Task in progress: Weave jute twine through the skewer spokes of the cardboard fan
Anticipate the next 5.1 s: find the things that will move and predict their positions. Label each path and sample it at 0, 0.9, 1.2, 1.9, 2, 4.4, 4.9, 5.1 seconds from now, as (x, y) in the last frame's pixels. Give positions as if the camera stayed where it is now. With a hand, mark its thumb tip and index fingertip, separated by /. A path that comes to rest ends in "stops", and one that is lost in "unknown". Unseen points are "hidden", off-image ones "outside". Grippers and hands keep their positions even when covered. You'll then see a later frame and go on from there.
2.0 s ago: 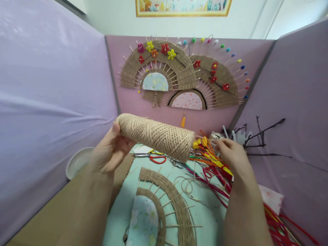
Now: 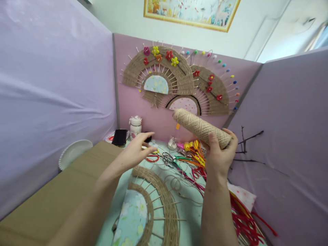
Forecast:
spool of jute twine: (202, 128) (163, 133) (156, 129) (154, 129) (149, 124) (145, 151) (168, 125) (159, 130)
left hand: (157, 148)/(156, 135) (141, 125)/(144, 125) (138, 122)/(139, 122) (130, 123)/(135, 122) (130, 125)/(137, 124) (135, 124)/(139, 128) (135, 125)/(143, 125) (135, 123)/(140, 121)
right hand: (212, 134)/(223, 130) (189, 136)/(185, 129) (183, 137)/(181, 145) (233, 138)/(225, 145) (227, 136)/(221, 144) (221, 139)/(217, 143) (160, 140)/(152, 140) (159, 141)/(148, 145)

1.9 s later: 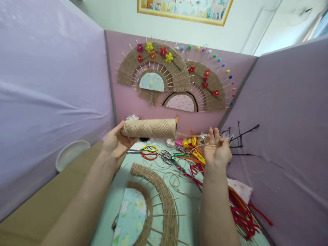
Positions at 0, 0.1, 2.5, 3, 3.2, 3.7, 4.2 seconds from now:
spool of jute twine: (150, 128) (145, 122) (140, 149) (163, 123) (154, 128) (139, 114) (150, 130)
left hand: (125, 122)/(130, 121) (126, 124)/(133, 123) (129, 123)/(133, 127) (129, 124)/(138, 123) (130, 122)/(135, 120) (110, 121)/(115, 120) (121, 123)/(126, 122)
right hand: (228, 133)/(220, 140) (222, 131)/(216, 139) (216, 134)/(212, 139) (155, 138)/(147, 139) (154, 139)/(143, 144) (198, 128)/(191, 129) (192, 139)/(193, 142)

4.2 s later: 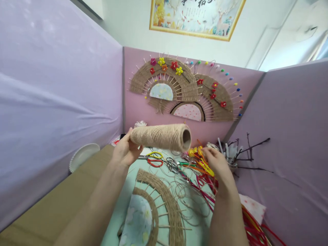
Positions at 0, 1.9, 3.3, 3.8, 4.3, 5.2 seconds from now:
spool of jute twine: (160, 137) (167, 133) hidden hidden (151, 142) (169, 138)

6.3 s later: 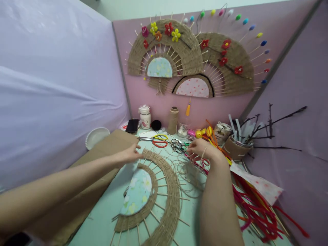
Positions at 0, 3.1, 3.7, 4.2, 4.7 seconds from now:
undecorated jute and skewer fan with blue floral center: (152, 195) (154, 148) (163, 151) (155, 151) (153, 153)
right hand: (187, 151)/(188, 153) (194, 116)/(188, 116) (195, 118)/(193, 123) (191, 125)/(188, 126) (200, 124)/(199, 128)

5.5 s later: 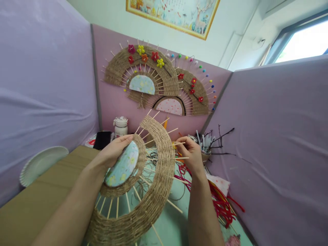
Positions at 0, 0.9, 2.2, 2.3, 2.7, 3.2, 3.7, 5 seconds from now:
undecorated jute and skewer fan with blue floral center: (139, 175) (149, 186) (159, 196) (160, 196) (163, 198) (166, 203) (168, 201) (167, 195)
left hand: (136, 138)/(140, 137) (148, 147)/(153, 145) (162, 159)/(166, 159) (163, 160)/(167, 161) (165, 162)/(170, 163) (168, 168)/(173, 169) (170, 171)/(175, 174) (167, 159)/(167, 161)
right hand: (176, 142)/(175, 145) (189, 141)/(187, 143) (197, 138)/(195, 139) (199, 138)/(196, 138) (187, 141)/(187, 145) (188, 142)/(187, 144) (199, 146)/(200, 148) (190, 143)/(186, 142)

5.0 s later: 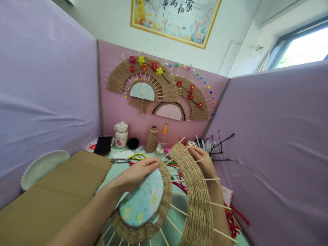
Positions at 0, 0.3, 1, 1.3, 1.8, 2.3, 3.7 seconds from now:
undecorated jute and skewer fan with blue floral center: (162, 202) (161, 198) (162, 195) (162, 193) (163, 190) (152, 182) (154, 178)
left hand: (163, 164)/(164, 167) (159, 161)/(158, 164) (155, 157)/(154, 160) (154, 155)/(152, 159) (153, 152)/(149, 156) (140, 143)/(137, 145) (145, 152)/(144, 154)
right hand: (188, 148)/(184, 148) (196, 147)/(196, 155) (199, 145)/(192, 147) (203, 144)/(190, 151) (203, 144)/(191, 151) (202, 143)/(193, 149) (198, 142)/(190, 149)

